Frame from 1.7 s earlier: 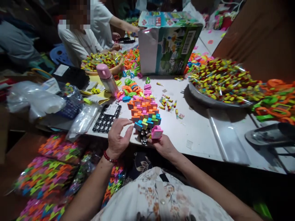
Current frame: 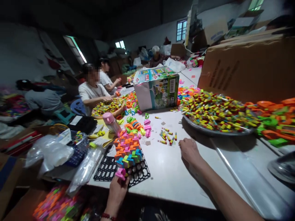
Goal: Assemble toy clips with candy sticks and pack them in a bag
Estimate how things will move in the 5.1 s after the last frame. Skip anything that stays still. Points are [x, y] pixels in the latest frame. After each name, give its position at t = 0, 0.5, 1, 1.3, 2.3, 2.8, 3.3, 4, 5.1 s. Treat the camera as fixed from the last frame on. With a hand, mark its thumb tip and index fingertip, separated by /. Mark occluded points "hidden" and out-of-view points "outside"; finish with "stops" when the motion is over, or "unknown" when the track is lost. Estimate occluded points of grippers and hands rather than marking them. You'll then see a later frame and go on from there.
pink toy clip with candy stick: [121, 174] [120, 178] [119, 183] [120, 174] [121, 170] stops
pink toy clip: hidden hidden hidden [168, 150] [169, 151] [165, 169] [169, 179] [171, 182] [165, 176]
yellow candy stick: hidden hidden hidden hidden [190, 155] [189, 159] [182, 188] [186, 190] [178, 178]
handful of assorted toy clips: [135, 126] [131, 126] [144, 134] [169, 139] [176, 134] stops
right hand: [182, 145]/[180, 146] [133, 125]/[131, 125] [138, 127]/[138, 127] [158, 134]/[155, 133] [192, 156]/[190, 155] [186, 160]/[185, 153] [182, 189]/[175, 185] [185, 189]/[178, 189] [183, 176]/[177, 171]

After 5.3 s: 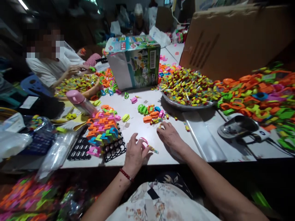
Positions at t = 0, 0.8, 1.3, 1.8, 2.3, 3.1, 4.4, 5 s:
orange toy clip: hidden [147, 138] [152, 146] [155, 146] [156, 144] [159, 128] stops
yellow candy stick: hidden [158, 134] [158, 145] [162, 146] [162, 147] hidden [167, 123] [167, 123]
left hand: [148, 145]/[144, 142] [142, 136]/[150, 129] [145, 142]/[153, 136] [149, 142]/[154, 135] [152, 142]/[157, 136] [145, 110]/[144, 111] [157, 141]/[157, 139] [155, 144]/[157, 143]
right hand: [162, 132]/[157, 131] [160, 135]/[155, 133] [159, 144]/[153, 146] [156, 149]/[155, 147] [158, 146]/[160, 151] [156, 120]/[155, 120] [162, 138]/[157, 135] [163, 142]/[160, 140]

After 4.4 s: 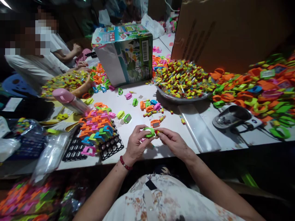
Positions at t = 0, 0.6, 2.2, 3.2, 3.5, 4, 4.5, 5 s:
green toy clip: [149, 133] [152, 136] [165, 123] [163, 122] stops
green toy clip: [127, 118] [127, 118] [127, 118] [138, 122] [143, 129] [145, 133] [146, 133] [147, 132]
yellow candy stick: [158, 133] [162, 135] [173, 126] stops
yellow candy stick: hidden hidden hidden [150, 114] [155, 132] [154, 137] [156, 136] [158, 136]
left hand: [152, 137]/[153, 135] [151, 140]/[153, 138] [143, 130]/[142, 125] [145, 127]/[141, 124] [143, 132]/[145, 131] [148, 140]/[149, 138] [149, 141]/[152, 138] [150, 139]/[152, 140]
right hand: [158, 134]/[153, 131] [158, 138]/[155, 136] [169, 127]/[168, 126] [154, 118]/[150, 113] [154, 132]/[151, 128] [154, 136]/[150, 139] [152, 139]/[150, 137] [154, 138]/[154, 139]

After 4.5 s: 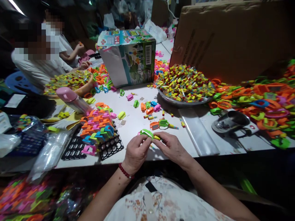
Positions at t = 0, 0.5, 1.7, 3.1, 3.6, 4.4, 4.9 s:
green toy clip: [147, 134] [148, 134] [157, 135] stops
orange toy clip: [143, 107] [143, 107] [143, 110] [149, 143] [145, 145] [149, 147] [148, 149]
yellow candy stick: [156, 138] [158, 138] [167, 135] stops
yellow candy stick: hidden hidden [161, 111] [157, 135] [155, 144] [157, 147] [159, 149]
left hand: [149, 142]/[152, 139] [151, 140]/[152, 141] [144, 109]/[140, 113] [149, 151]/[154, 147] [154, 152]/[151, 149] [153, 149]/[147, 150] [148, 149]/[149, 150]
right hand: [153, 140]/[151, 138] [155, 139]/[154, 140] [160, 113]/[157, 112] [157, 138]/[152, 132] [156, 147]/[150, 143] [154, 150]/[151, 148] [155, 151]/[153, 150]

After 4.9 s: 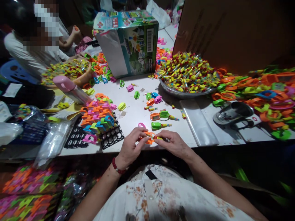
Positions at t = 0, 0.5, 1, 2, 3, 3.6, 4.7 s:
orange toy clip: [147, 138] [147, 142] [147, 144] [152, 177] [152, 185] [148, 186] [122, 142]
yellow candy stick: [159, 139] [161, 146] [163, 156] [163, 183] [162, 193] [162, 194] hidden
left hand: [148, 139]/[149, 140] [147, 136]/[148, 135] [146, 137]/[146, 134] [159, 181]/[156, 180] [158, 191]/[153, 185] [159, 195]/[152, 189] [104, 154]/[101, 151]
right hand: [155, 140]/[152, 140] [153, 139]/[154, 142] [152, 147]/[153, 149] [157, 174]/[156, 173] [157, 184]/[165, 186] [148, 186]/[158, 184] [122, 149]/[122, 151]

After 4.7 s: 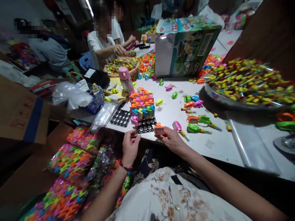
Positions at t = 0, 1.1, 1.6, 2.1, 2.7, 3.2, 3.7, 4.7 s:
black tray filled with colorful clips: [143, 110] [145, 106] [146, 106] [145, 104] [145, 102] stops
pink toy clip with candy stick: [135, 120] [144, 120] [143, 120] hidden hidden hidden hidden hidden
pink toy clip: [177, 126] [177, 126] [178, 126] [155, 116] [155, 117] [153, 116] [150, 114] hidden
green toy clip: [193, 128] [193, 128] [193, 128] [193, 128] [193, 128] [193, 128] [191, 127] [156, 115]
orange toy clip: [159, 130] [151, 120] [148, 119] [148, 117] [148, 117] hidden hidden hidden
left hand: [141, 134]/[137, 132] [146, 125]/[146, 126] [145, 124]/[142, 121] [147, 120]/[150, 112] [147, 120]/[150, 112] [149, 119]/[156, 111] [150, 118]/[155, 109] [152, 119]/[157, 109]
right hand: [157, 135]/[157, 138] [148, 124]/[146, 124] [181, 133]/[183, 130] [157, 122]/[155, 120] [154, 123]/[149, 121] [150, 120]/[148, 120] [205, 131]/[203, 129] [155, 120]/[152, 120]

